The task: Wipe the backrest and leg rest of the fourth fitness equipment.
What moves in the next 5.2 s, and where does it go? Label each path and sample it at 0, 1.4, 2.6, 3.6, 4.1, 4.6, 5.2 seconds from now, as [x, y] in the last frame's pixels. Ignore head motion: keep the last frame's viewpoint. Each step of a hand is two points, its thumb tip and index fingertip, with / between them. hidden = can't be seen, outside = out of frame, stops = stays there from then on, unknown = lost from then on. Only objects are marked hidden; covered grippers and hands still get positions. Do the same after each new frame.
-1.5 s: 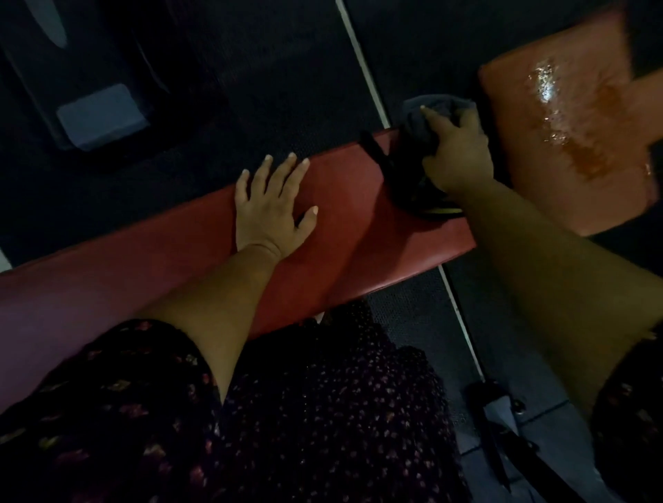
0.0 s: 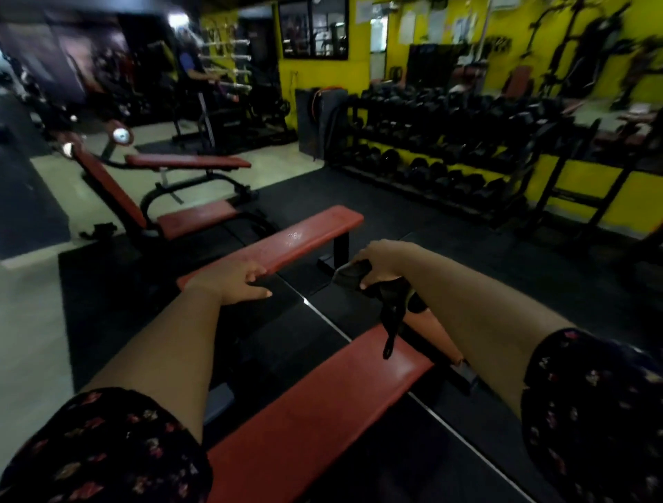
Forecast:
dark grey cleaning cloth with strap: [381, 284] [656, 306] [551, 262] [516, 209] [479, 228] [473, 234] [467, 233]
left hand: [268, 295]/[264, 272] [590, 329]/[566, 306] [522, 251]/[517, 249] [509, 220]/[493, 214] [475, 245]/[455, 242] [464, 243]/[445, 238] [469, 258]/[450, 255]
right hand: [361, 288]/[351, 262] outside/[647, 292] [558, 268]/[547, 256] [524, 211]/[511, 204] [487, 230]/[471, 224] [482, 236]/[465, 230] [474, 234]/[461, 231]

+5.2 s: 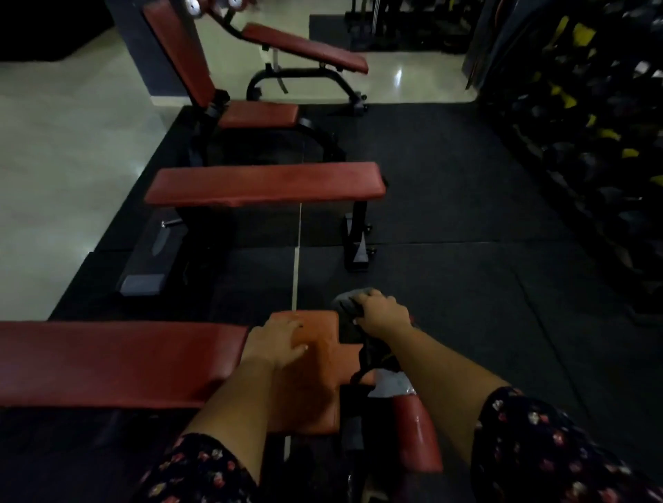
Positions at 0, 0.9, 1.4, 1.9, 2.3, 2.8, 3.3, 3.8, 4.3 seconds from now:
dark grey cleaning cloth with strap: [354, 309] [365, 361] [345, 341] [352, 371] [352, 346] [367, 344] [339, 394] [331, 351] [332, 322]
left hand: [307, 345]/[301, 320] [307, 419]/[279, 371] [309, 419]/[277, 369] [310, 414]/[277, 368] [301, 401]/[280, 375] [287, 377]/[276, 364] [284, 379]/[274, 365] stops
right hand: [355, 319]/[355, 298] [360, 372]/[368, 343] [349, 355]/[341, 330] [361, 384]/[346, 362] [356, 368]/[347, 344] [377, 354]/[367, 330] [344, 412]/[334, 379] [345, 363]/[326, 348] [325, 329]/[326, 308]

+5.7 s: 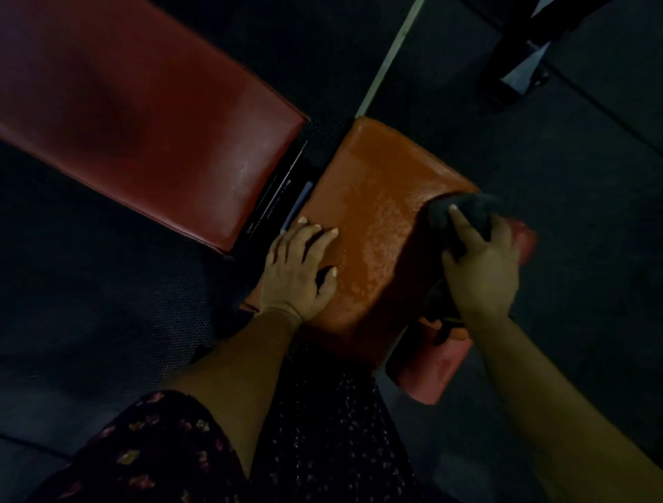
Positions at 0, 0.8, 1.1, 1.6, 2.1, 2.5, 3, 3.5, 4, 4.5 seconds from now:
dark grey cleaning cloth with strap: [454, 226] [442, 227] [403, 204] [359, 194] [413, 260] [318, 191] [425, 309] [301, 221] [389, 345] [273, 241]
left hand: [331, 264]/[328, 227] [258, 155]/[270, 132] [259, 143]/[267, 102] [257, 142]/[264, 102] [255, 142]/[262, 105] [251, 144]/[268, 101] [259, 146]/[266, 109] [274, 156]/[279, 103] [272, 158]/[279, 94] [264, 155]/[276, 109]
right hand: [444, 239]/[451, 198] [426, 258]/[442, 215] [381, 229]/[406, 183] [354, 228]/[352, 184] [377, 267]/[426, 236] [293, 210]/[306, 173] [412, 322]/[446, 292] [260, 236]/[282, 191] [360, 354]/[408, 331] [217, 259]/[258, 214]

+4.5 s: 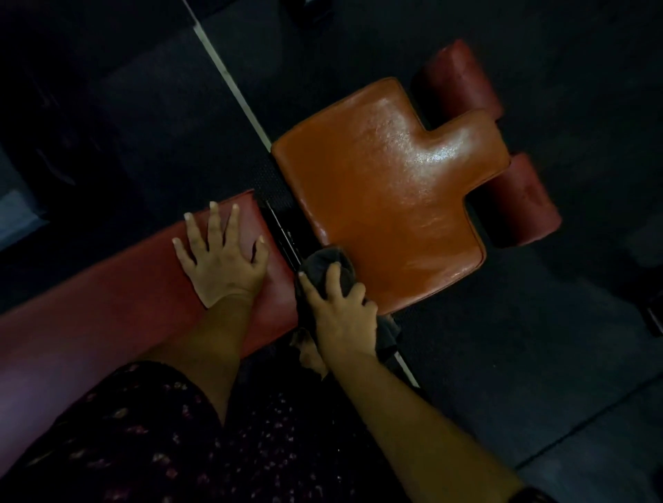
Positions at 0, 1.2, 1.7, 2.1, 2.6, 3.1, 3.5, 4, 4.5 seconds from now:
dark grey cleaning cloth with strap: [326, 272] [386, 312] [391, 313] [396, 314] [466, 90] [479, 111] [509, 130] [524, 163] [485, 234]
right hand: [315, 323]/[299, 270] [396, 376]/[377, 319] unknown

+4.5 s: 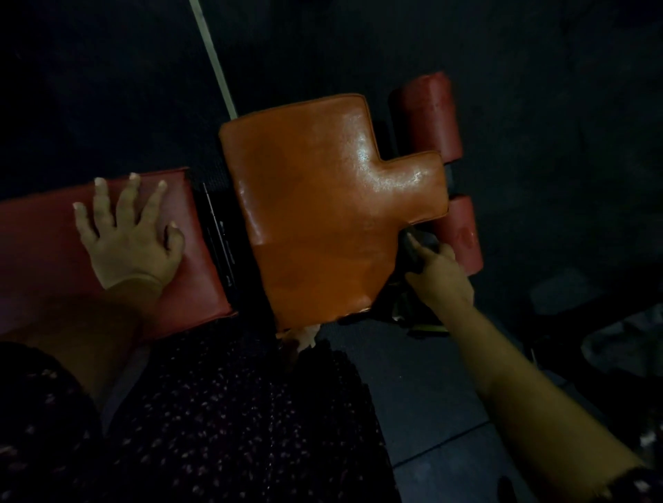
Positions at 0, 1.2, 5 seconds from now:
dark grey cleaning cloth with strap: [409, 272] [306, 349] hidden
right hand: [408, 270]/[414, 234] [311, 331]/[345, 316] unknown

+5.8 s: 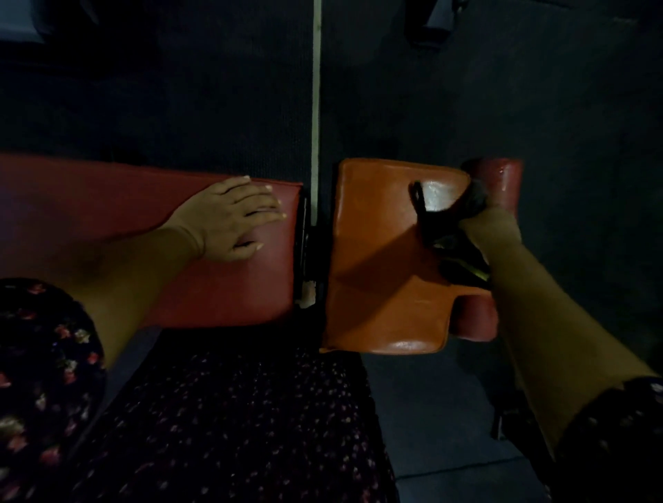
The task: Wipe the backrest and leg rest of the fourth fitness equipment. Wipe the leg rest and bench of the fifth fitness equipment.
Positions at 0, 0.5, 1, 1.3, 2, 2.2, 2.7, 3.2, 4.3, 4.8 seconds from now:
dark grey cleaning cloth with strap: hidden [410, 291] [295, 282] [439, 188] hidden hidden outside outside outside outside

